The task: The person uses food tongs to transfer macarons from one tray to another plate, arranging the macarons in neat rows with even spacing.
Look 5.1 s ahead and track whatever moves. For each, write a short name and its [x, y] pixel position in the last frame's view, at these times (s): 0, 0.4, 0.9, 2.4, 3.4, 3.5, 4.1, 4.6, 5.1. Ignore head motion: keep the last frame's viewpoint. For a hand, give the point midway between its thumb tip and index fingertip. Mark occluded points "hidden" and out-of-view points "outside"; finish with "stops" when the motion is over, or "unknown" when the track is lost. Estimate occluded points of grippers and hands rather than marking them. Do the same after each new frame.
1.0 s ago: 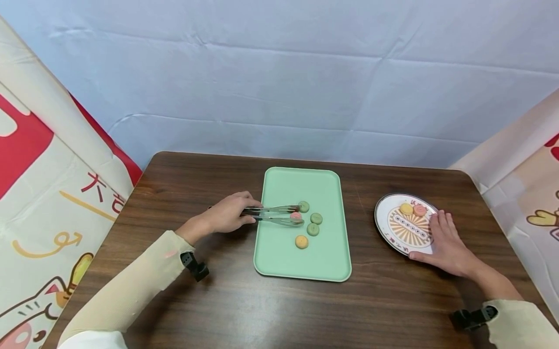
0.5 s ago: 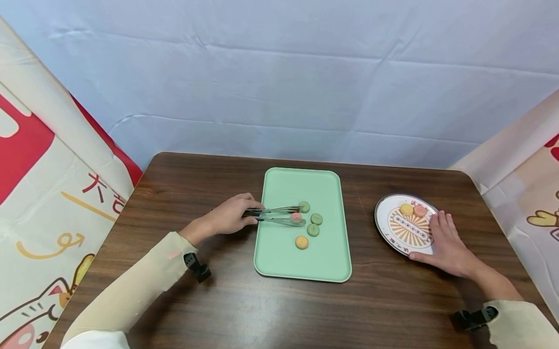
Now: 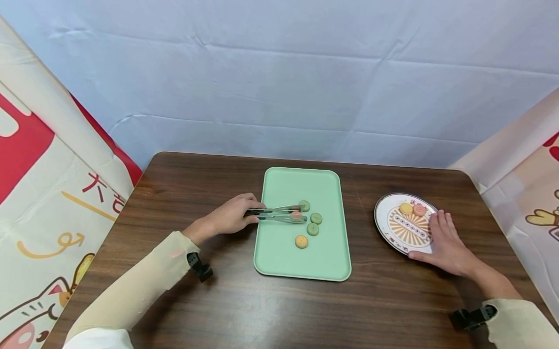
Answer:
metal food tongs: [272, 213] [272, 213] [272, 213] [278, 206] [291, 197] [292, 197] [302, 193] [312, 192] [321, 191]
pink macaron: [297, 216] [298, 214] [297, 215] [304, 206] [318, 196] [318, 196] [328, 193] [339, 192] [347, 192]
left hand: [269, 214] [270, 214] [269, 214] [275, 207] [288, 199] [289, 198] [298, 195] [309, 193] [317, 192]

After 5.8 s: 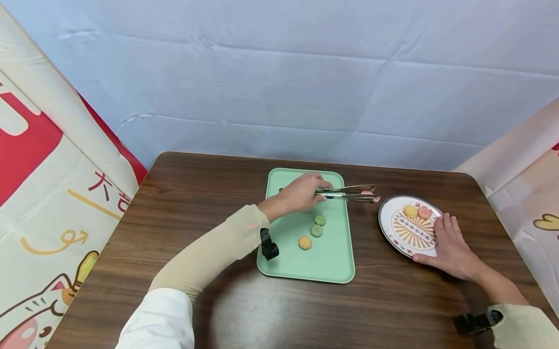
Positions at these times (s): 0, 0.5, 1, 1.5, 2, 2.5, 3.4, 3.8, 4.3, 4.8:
metal food tongs: [341, 193] [352, 193] [363, 194] [371, 196] [374, 198] [375, 200] [376, 202] stops
pink macaron: [367, 195] [376, 195] [386, 196] [393, 198] [394, 202] [393, 205] stops
left hand: [336, 193] [346, 194] [357, 193] [366, 194] [370, 197] [370, 199] [371, 199] [371, 200] [373, 199] [376, 198]

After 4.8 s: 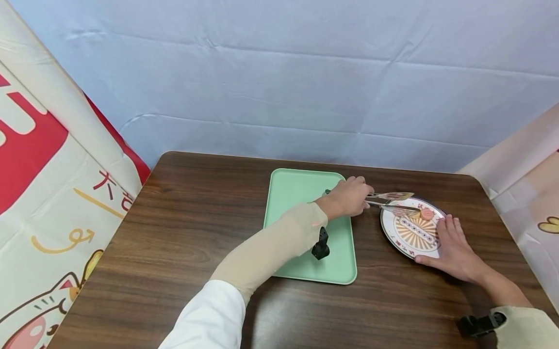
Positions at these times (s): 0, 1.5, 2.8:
metal food tongs: [382, 200] [371, 192] [353, 188]
left hand: [378, 199] [367, 191] [349, 188]

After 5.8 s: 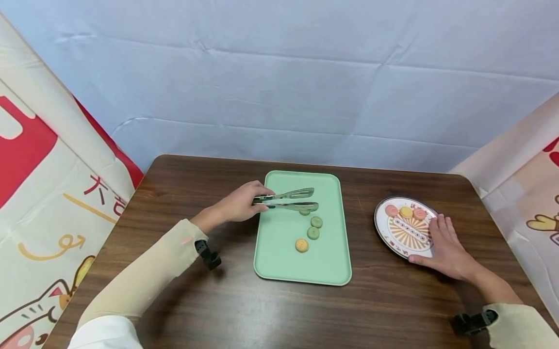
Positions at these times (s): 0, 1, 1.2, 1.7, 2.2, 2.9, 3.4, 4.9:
green macaron: [304, 209] [304, 209] [304, 209] [304, 209] [304, 208] [305, 208] [307, 208] [319, 200]
left hand: [279, 201] [274, 206] [274, 207] [276, 207] [278, 207] [279, 207] [279, 207] [290, 201]

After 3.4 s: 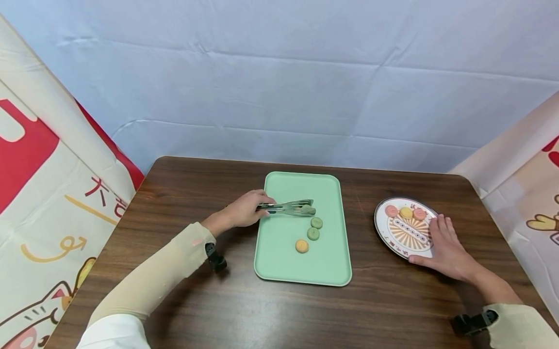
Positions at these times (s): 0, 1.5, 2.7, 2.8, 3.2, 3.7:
metal food tongs: [280, 208] [291, 201] [320, 197] [323, 196] [331, 196] [346, 196]
green macaron: [307, 208] [318, 201] [348, 197] [350, 197] [359, 197] [371, 199]
left hand: [279, 208] [290, 201] [317, 196] [319, 196] [328, 196] [341, 196]

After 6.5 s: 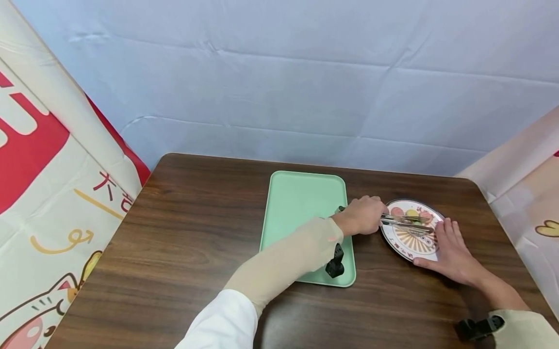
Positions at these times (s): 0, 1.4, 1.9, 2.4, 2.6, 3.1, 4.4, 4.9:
metal food tongs: [397, 221] [397, 221] [391, 223] [394, 223] [398, 224] [403, 226] [398, 219] [391, 207]
green macaron: [418, 225] [416, 226] [417, 230] [419, 229] [422, 228] [428, 230] stops
left hand: [391, 218] [391, 219] [387, 220] [389, 222] [390, 222] [399, 223] [394, 217] [385, 208]

